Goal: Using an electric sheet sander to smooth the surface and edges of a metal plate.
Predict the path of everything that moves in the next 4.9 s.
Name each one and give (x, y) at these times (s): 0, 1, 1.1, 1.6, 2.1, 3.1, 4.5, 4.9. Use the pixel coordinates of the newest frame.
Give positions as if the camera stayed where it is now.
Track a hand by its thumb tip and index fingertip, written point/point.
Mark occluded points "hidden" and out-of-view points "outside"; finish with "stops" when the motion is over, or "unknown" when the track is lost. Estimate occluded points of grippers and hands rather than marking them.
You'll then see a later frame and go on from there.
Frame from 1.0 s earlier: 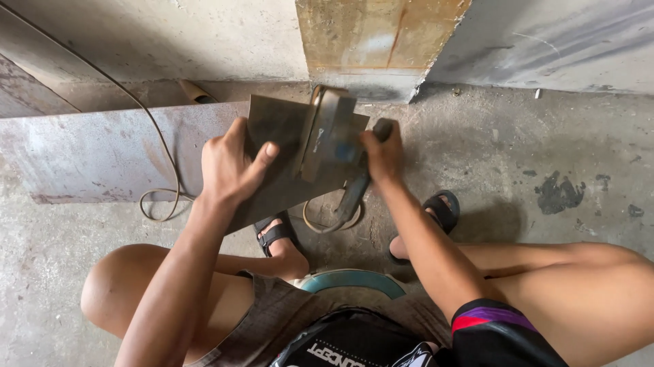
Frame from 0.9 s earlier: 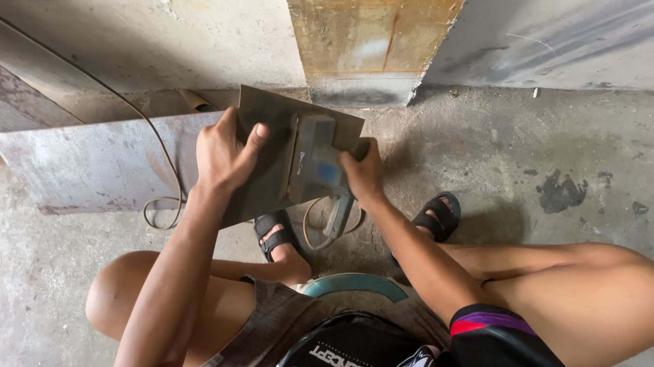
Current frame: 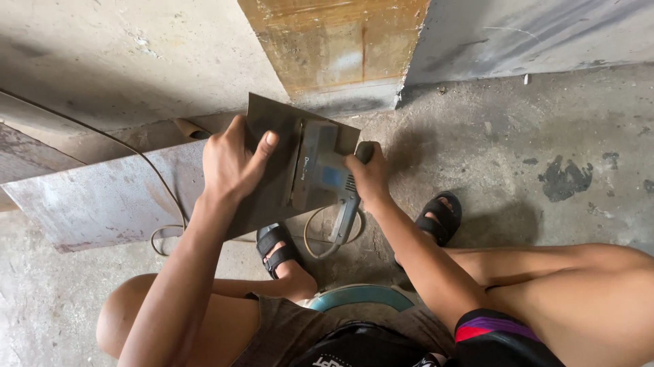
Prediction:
dark metal plate: (278, 165) (293, 188) (299, 192) (291, 181) (309, 187) (277, 191) (266, 178) (303, 137)
electric sheet sander: (325, 171) (347, 145) (359, 138) (331, 157) (354, 148) (448, 130) (463, 124) (505, 119)
left hand: (273, 136)/(248, 139) (300, 175)/(274, 162) (312, 195)/(284, 175) (296, 152)/(269, 145) (329, 160)/(297, 146) (242, 166)/(235, 153) (304, 161)/(299, 158) (275, 116)/(247, 136)
right hand: (345, 160)/(357, 157) (370, 128)/(384, 127) (387, 120)/(400, 119) (352, 143)/(367, 142) (378, 133)/(395, 129) (485, 126)/(467, 124) (503, 125)/(491, 98) (545, 129)/(528, 108)

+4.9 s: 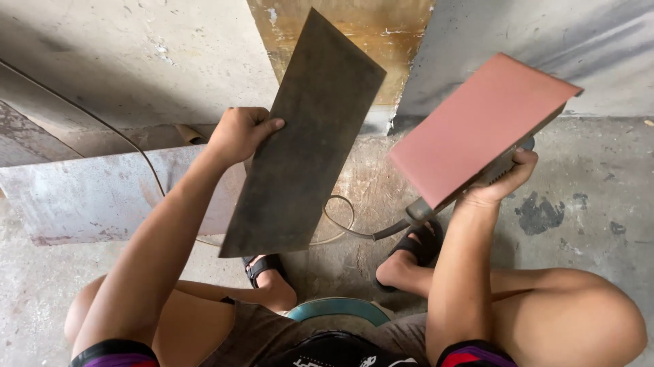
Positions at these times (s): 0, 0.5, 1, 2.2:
dark metal plate: (304, 143) (284, 149) (297, 155) (282, 166)
electric sheet sander: (482, 138) (520, 149) (493, 153) (338, 153)
left hand: (280, 121)/(252, 137) (247, 157)/(245, 165) (270, 172)/(266, 170) (265, 176)/(263, 171)
right hand: (515, 148)/(501, 130) (587, 151)/(575, 134) (544, 151)/(543, 143) (359, 162)/(373, 145)

